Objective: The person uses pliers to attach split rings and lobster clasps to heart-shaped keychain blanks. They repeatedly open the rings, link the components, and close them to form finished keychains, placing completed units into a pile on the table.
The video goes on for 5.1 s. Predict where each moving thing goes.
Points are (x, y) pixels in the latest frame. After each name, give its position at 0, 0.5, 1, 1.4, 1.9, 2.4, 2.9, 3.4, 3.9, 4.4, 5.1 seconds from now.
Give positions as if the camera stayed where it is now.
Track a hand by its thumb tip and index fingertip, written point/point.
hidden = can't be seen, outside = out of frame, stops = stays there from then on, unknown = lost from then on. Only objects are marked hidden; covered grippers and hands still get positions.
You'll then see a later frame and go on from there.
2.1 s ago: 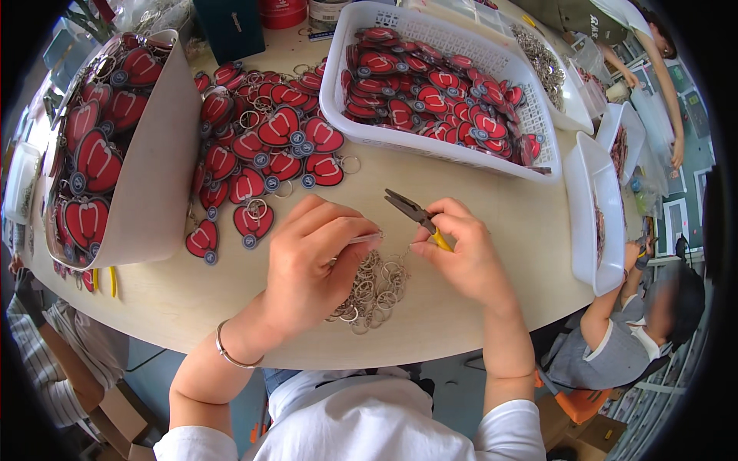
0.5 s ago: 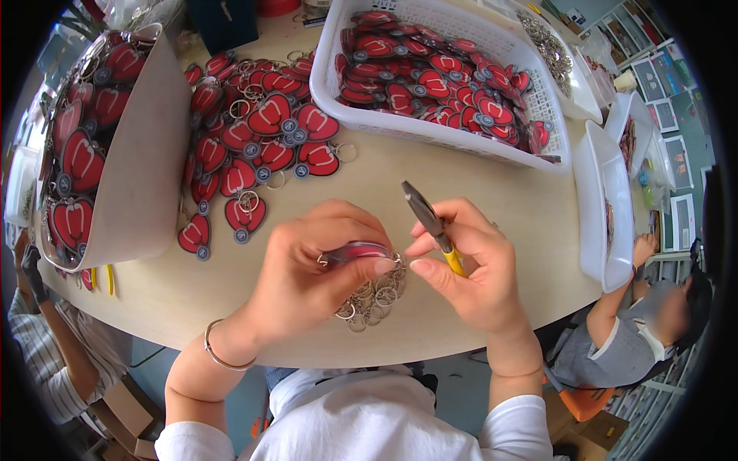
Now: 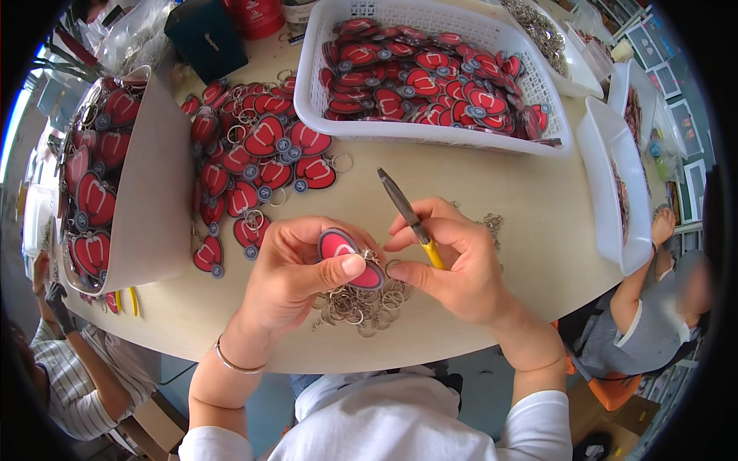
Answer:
yellow-handled pliers: (420, 232) (394, 236) (450, 200) (458, 191) (448, 212) (447, 210) (449, 209) (449, 222) (452, 239) (419, 238) (442, 218)
red heart keychain blank: (351, 258) (353, 265) (354, 266) (358, 278) (385, 326) (373, 343) (376, 339) (389, 297) (365, 271) (374, 273) (386, 276)
metal split ring with chain: (392, 269) (392, 266) (421, 251) (432, 237) (427, 272) (426, 270) (430, 268) (426, 282) (415, 271) (412, 255) (412, 252)
left hand: (367, 262)/(365, 256) (354, 265)/(364, 258) (360, 267)/(369, 259) (374, 284)/(373, 277) (401, 347)/(395, 338) (383, 365)/(376, 362) (384, 357)/(377, 355) (411, 310)/(413, 301) (395, 290)/(396, 275) (396, 279)/(404, 266) (413, 295)/(415, 278)
right hand: (389, 275)/(391, 253) (381, 281)/(376, 264) (428, 251)/(429, 248) (439, 239)/(438, 232) (430, 270)/(432, 260) (431, 265)/(432, 257) (435, 266)/(433, 257) (431, 283)/(430, 270) (430, 277)/(432, 264) (416, 256)/(434, 249) (425, 249)/(432, 242)

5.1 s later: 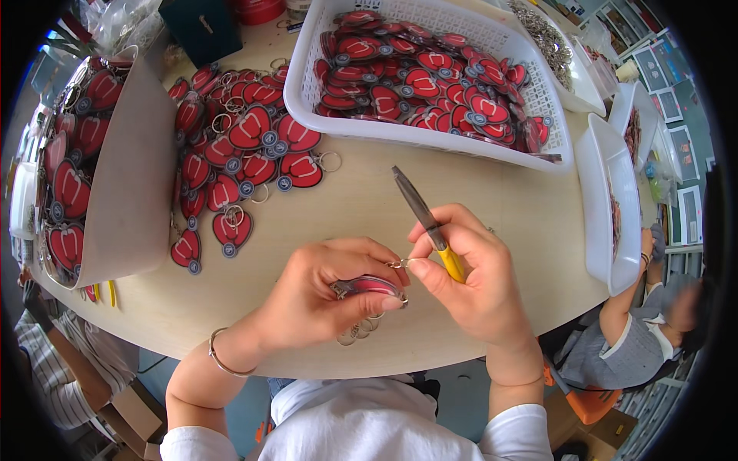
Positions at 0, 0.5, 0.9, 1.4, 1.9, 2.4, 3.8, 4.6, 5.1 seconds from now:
yellow-handled pliers: (434, 230) (425, 229) (432, 236) (435, 233) (443, 232) (431, 232) (376, 254) (472, 188) (493, 217)
red heart keychain blank: (369, 287) (367, 301) (377, 317) (367, 313) (361, 326) (361, 326) (222, 227) (260, 240) (258, 248)
metal split ring with chain: (399, 264) (397, 277) (403, 286) (399, 284) (391, 297) (388, 297) (224, 185) (268, 212) (263, 217)
metal split ring with chain: hidden hidden hidden hidden hidden hidden hidden (468, 249) (496, 291)
left hand: (396, 309)/(400, 292) (379, 314)/(380, 312) (395, 347)/(395, 328) (381, 339)/(382, 327) (367, 355)/(377, 338) (372, 351)/(371, 337) (202, 227)/(241, 224) (256, 235)/(279, 239) (255, 238)/(277, 242)
right hand: (413, 262)/(420, 255) (411, 279)/(410, 276) (410, 287)/(408, 283) (413, 288)/(410, 283) (412, 288)/(404, 276) (406, 292)/(405, 281) (394, 276)/(397, 264) (493, 248)/(471, 231) (530, 290)/(497, 288)

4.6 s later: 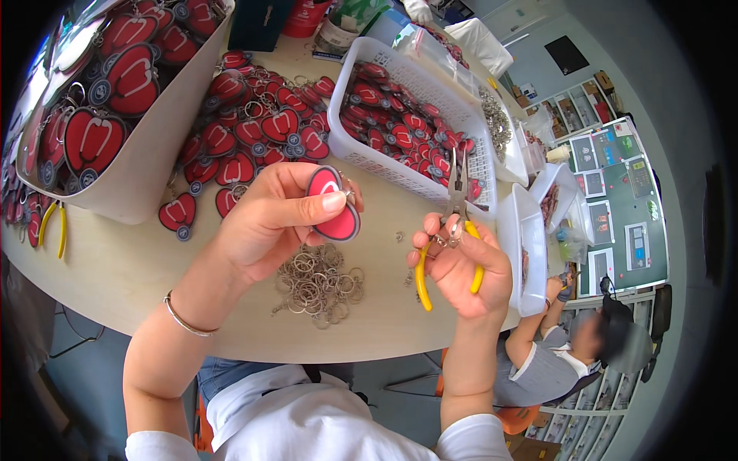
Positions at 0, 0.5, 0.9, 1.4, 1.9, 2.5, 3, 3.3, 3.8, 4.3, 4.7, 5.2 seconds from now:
yellow-handled pliers: (457, 203) (476, 212) (468, 210) (462, 209) (421, 217) (402, 242) (365, 259) (399, 246) (398, 233) (397, 235) (413, 220) (404, 244)
red heart keychain blank: (333, 204) (334, 208) (335, 214) (327, 260) (281, 260) (296, 294) (314, 307) (325, 300) (327, 308) (345, 300) (340, 298) (346, 298)
metal split ring with chain: (349, 186) (349, 187) (350, 189) (353, 226) (310, 223) (334, 293) (358, 298) (368, 283) (360, 263) (370, 273) (383, 269) (376, 273)
metal split ring with chain: (450, 236) (475, 249) (465, 241) (450, 242) (390, 236) hidden hidden hidden hidden hidden hidden hidden
left hand: (344, 197)/(340, 208) (347, 198)/(344, 209) (345, 205)/(347, 213) (328, 269)/(330, 266) (249, 278)/(276, 277) (272, 315)/(289, 317) (303, 311)/(310, 315) (312, 320)/(318, 315) (313, 317)/(323, 310) (350, 330)/(347, 313) (343, 316)/(348, 309) (351, 322)/(350, 311)
right hand: (465, 236)/(451, 227) (492, 248)/(476, 247) (484, 242)/(467, 238) (469, 239)/(454, 235) (405, 240)/(400, 236) (376, 265)/(378, 254) (369, 283)/(386, 273) (388, 276)/(381, 268) (377, 281)/(368, 270) (380, 268)/(369, 267) (399, 253)/(384, 249) (391, 272)/(393, 263)

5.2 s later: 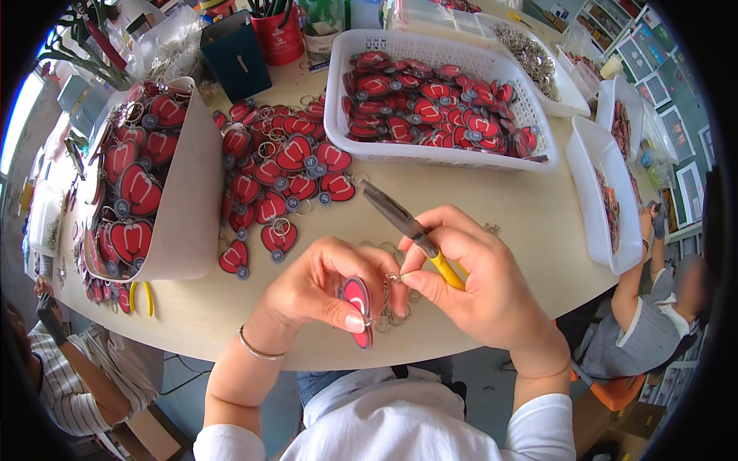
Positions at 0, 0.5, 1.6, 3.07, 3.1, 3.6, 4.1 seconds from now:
yellow-handled pliers: (422, 240) (428, 263) (419, 274) (466, 302) (461, 304) (441, 304) (456, 320)
red heart keychain blank: (357, 311) (378, 321) (379, 321) (404, 331) (407, 334) (396, 331) (392, 325)
metal split ring with chain: (391, 280) (406, 303) (414, 311) (426, 330) (428, 335) (425, 327) (422, 319)
left hand: (358, 336)/(369, 323) (377, 336)/(388, 327) (391, 340)/(417, 297) (420, 354)/(423, 332) (425, 357)/(424, 334) (410, 347)/(414, 328) (397, 330)/(402, 331)
right hand: (411, 274)/(416, 263) (420, 303)/(427, 291) (435, 311)/(445, 299) (448, 313)/(460, 311) (452, 314)/(462, 312) (447, 318)/(451, 314) (445, 318)/(458, 316)

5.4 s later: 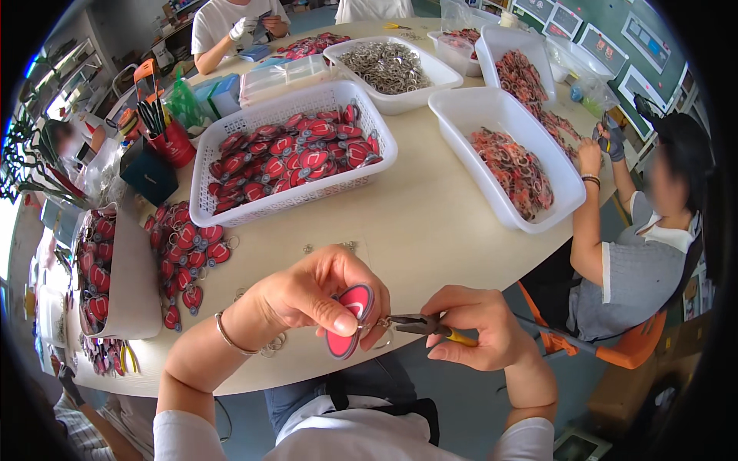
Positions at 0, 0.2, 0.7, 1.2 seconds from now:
yellow-handled pliers: (430, 325) (450, 322) (469, 319) (491, 290)
red heart keychain blank: (348, 320) (376, 310) (406, 304) (413, 290)
metal split ring with chain: (384, 331) (403, 323) (426, 315) (439, 300)
left hand: (345, 336)/(356, 333) (378, 325)/(381, 325) (412, 319)/(407, 317) (421, 298)/(423, 300)
right hand: (426, 356)/(440, 339) (446, 352)/(458, 338) (462, 342)/(473, 332) (465, 313)/(467, 304)

